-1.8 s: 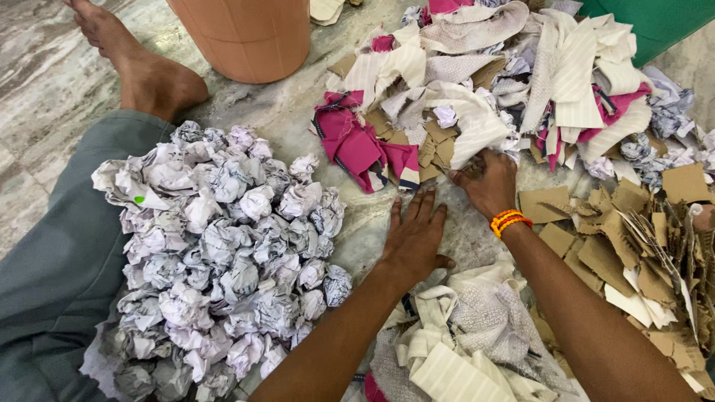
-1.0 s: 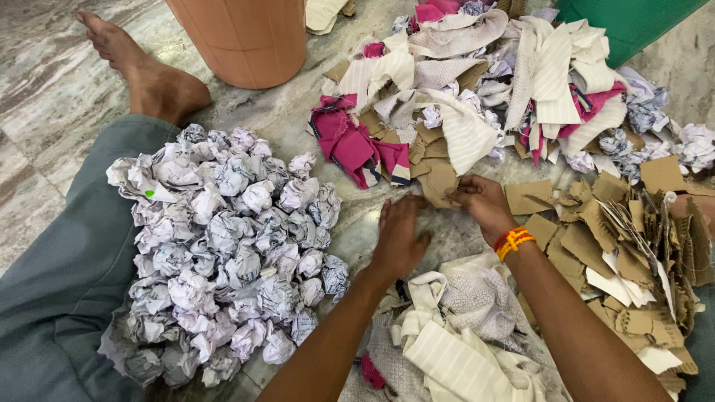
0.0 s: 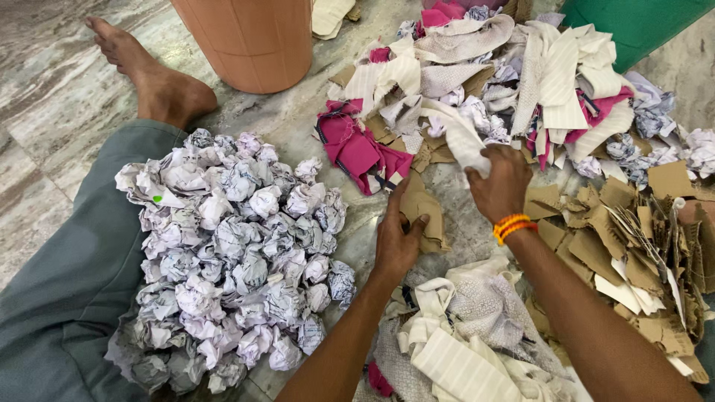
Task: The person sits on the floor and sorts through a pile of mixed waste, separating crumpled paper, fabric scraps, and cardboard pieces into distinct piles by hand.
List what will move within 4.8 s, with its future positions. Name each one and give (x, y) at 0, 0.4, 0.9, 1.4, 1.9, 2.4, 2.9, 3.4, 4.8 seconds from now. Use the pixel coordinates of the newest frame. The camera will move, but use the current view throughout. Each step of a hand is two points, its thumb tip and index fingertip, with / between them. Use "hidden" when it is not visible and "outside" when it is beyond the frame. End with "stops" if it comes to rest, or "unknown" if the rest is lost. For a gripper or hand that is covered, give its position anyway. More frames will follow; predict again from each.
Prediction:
large brown cardboard piece: (423, 212) (423, 217) (423, 220) (424, 220) (414, 205) (416, 205) (423, 216) (420, 215) (412, 228)
long white striped fabric strip: (464, 141) (446, 174) (465, 169) (486, 158) (436, 236) (449, 217) (479, 210) (541, 311) (481, 291)
pale grey knit fabric scrap: (401, 116) (401, 116) (401, 116) (401, 116) (401, 116) (401, 116) (401, 116) (401, 116) (430, 185)
left hand: (425, 218)/(405, 180) (425, 217)/(428, 211) (424, 217)/(429, 214) (423, 217)/(429, 214) (431, 209)/(429, 215) (428, 230)/(429, 221) (430, 227)/(433, 217) (422, 223)/(428, 213) (410, 227)/(412, 221)
right hand: (468, 170)/(482, 152) (470, 202)/(464, 199) (498, 199)/(491, 182) (526, 190)/(518, 169) (429, 308)/(450, 306) (458, 200)/(460, 204) (494, 192)/(491, 194) (507, 234)/(491, 248) (421, 207)/(429, 162)

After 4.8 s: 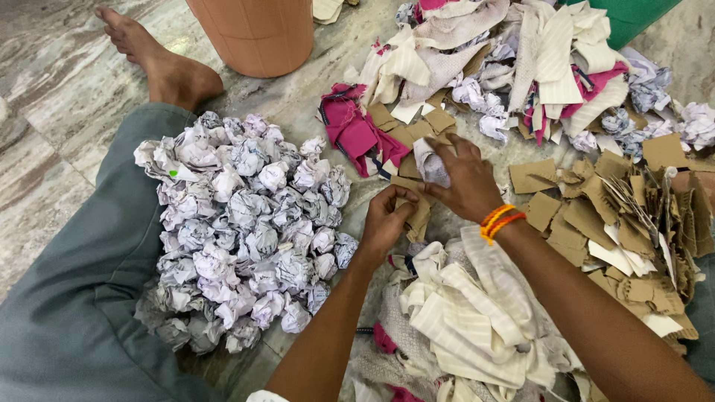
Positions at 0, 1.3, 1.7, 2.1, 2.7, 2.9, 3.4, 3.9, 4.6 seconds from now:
large brown cardboard piece: (414, 208) (413, 199) (412, 199) (413, 204) (414, 208) (415, 206) (414, 206) (397, 189) (395, 195)
pale grey knit fabric scrap: (431, 163) (438, 254) (428, 270) (414, 277) (427, 261) stops
small square cardboard piece: hidden (408, 169) (408, 169) (408, 169) (409, 166) (408, 167) (422, 161) (427, 184) (408, 193)
left hand: (412, 207)/(414, 201) (410, 200)/(410, 194) (408, 197)/(407, 191) (412, 210)/(412, 201) (410, 213)/(411, 204) (410, 213)/(410, 204) (408, 210)/(410, 201) (407, 199)/(375, 176) (407, 194)/(395, 191)
right hand: (423, 187)/(430, 142) (440, 242)/(438, 221) (440, 269)/(431, 254) (428, 274)/(425, 272) (416, 144)/(425, 164) (408, 149)/(422, 161) (423, 159)/(436, 143) (437, 179)/(438, 169) (423, 144)/(425, 141)

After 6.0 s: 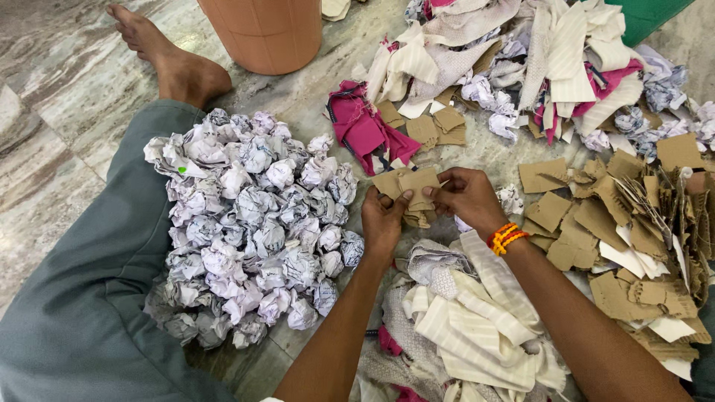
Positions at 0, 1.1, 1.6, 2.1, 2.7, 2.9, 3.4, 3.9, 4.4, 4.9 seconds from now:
large brown cardboard piece: (398, 192) (690, 207) (710, 251) (710, 251) hidden hidden hidden hidden hidden hidden
small square cardboard piece: (417, 201) outside hidden hidden hidden hidden hidden hidden hidden hidden
small torn cardboard piece: (419, 182) outside outside outside outside (706, 266) (693, 261) hidden hidden hidden
crumpled white paper ball: (463, 223) (463, 223) (463, 223) (463, 223) (463, 223) (463, 223) (463, 223) (463, 223) (480, 205) (467, 207)
left hand: (409, 193)/(398, 185) (428, 212)/(435, 201) (428, 218)/(435, 206) (426, 219)/(434, 207) (426, 221)/(433, 209) (426, 220)/(434, 208) (425, 220)/(433, 206) (433, 222)/(439, 206) (490, 216)/(492, 186) (471, 220)/(470, 191)
right hand: (426, 191)/(433, 188) (714, 221)/outside outside (710, 262)/outside outside outside (706, 263)/(713, 261) (677, 254)/(681, 252) (491, 289)/(495, 251) (523, 268)/(516, 262)

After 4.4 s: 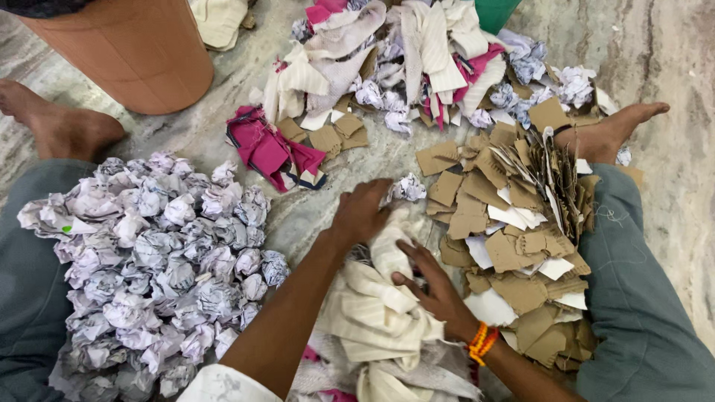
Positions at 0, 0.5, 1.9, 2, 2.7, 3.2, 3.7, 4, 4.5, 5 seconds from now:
crumpled white paper ball: (387, 199) (373, 203) hidden hidden hidden hidden hidden outside (16, 288) (27, 290)
crumpled white paper ball: (409, 188) (409, 188) (332, 189) (326, 187) (250, 235) (212, 256) (187, 243) (172, 236) (149, 245) (56, 309)
left hand: (392, 207)/(388, 179) (374, 215)/(369, 189) (289, 163)/(295, 205) (280, 169)/(277, 219) (206, 210)/(213, 187) (160, 208)/(184, 230) (52, 215)/(84, 259) outside (39, 292)/outside outside
right hand: (394, 277)/(395, 240) (417, 251)/(415, 245) (313, 194)/(304, 188) (301, 188)/(302, 194) (244, 203)/(227, 176) (169, 211)/(182, 232) (140, 205)/(175, 242) (166, 252)/(155, 224) (148, 267)/(152, 226) (50, 326)/(62, 279)

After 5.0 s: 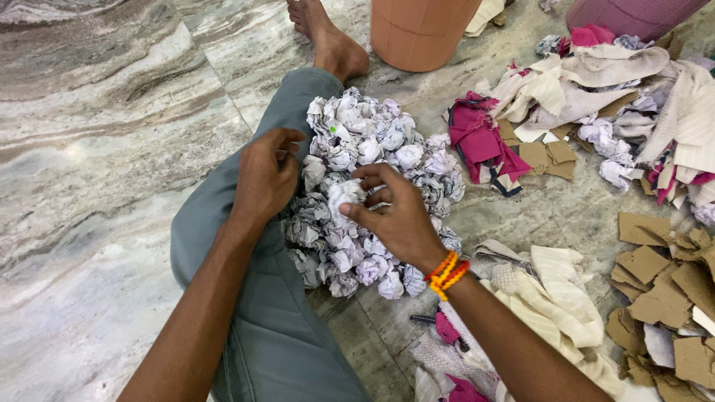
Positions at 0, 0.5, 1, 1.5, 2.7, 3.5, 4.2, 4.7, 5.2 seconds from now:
pale grey knit fabric scrap: (499, 262) (499, 262) (499, 262) (499, 262) (468, 298) (483, 280) stops
crumpled white paper ball: (347, 199) (314, 210) (306, 211) (299, 212) hidden hidden hidden hidden hidden
small pink scrap with navy and white trim: (511, 169) (511, 169) (511, 169) (511, 169) (511, 169) (511, 169) (574, 211) (615, 236) (603, 231)
large pink fabric scrap: (474, 133) (474, 133) (474, 133) (474, 133) (474, 133) (474, 133) (469, 136) (475, 136) (533, 122)
left hand: (290, 157)/(300, 137) (277, 155)/(289, 137) (274, 155)/(286, 138) (272, 153)/(284, 138) (294, 141)/(297, 131) (494, 222)/(502, 193) (503, 216)/(507, 185) (509, 206)/(504, 178) (582, 177)/(616, 148)
right hand: (342, 210)/(354, 178) (305, 216)/(307, 195) (306, 220)/(294, 210) (296, 222)/(301, 203) (453, 316)/(459, 281) (495, 227)/(499, 193) (578, 210)/(589, 203) (617, 231)/(623, 225) (582, 228)/(602, 207)

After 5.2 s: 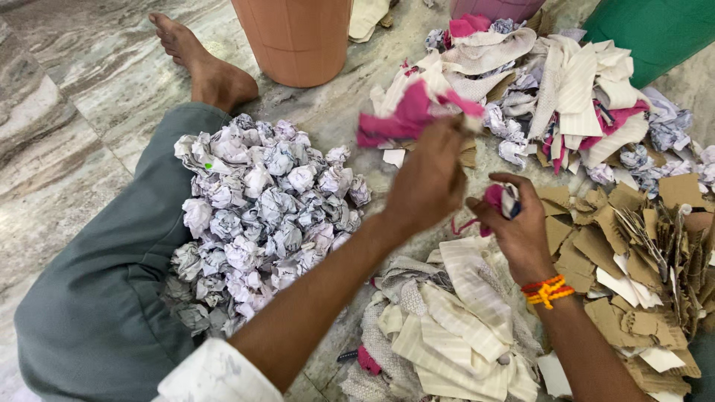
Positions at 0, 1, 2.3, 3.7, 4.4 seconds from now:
large pink fabric scrap: (411, 115) (552, 202) (472, 341) (460, 335) (462, 335)
left hand: (454, 162)/(472, 130) (381, 223)/(396, 204) (491, 305)/(488, 288) (458, 296)/(466, 257) (468, 293)/(469, 266)
right hand: (476, 207)/(490, 183) (556, 179)/(560, 171) (479, 356)/(482, 328) (468, 312)/(466, 281) (470, 310)/(470, 282)

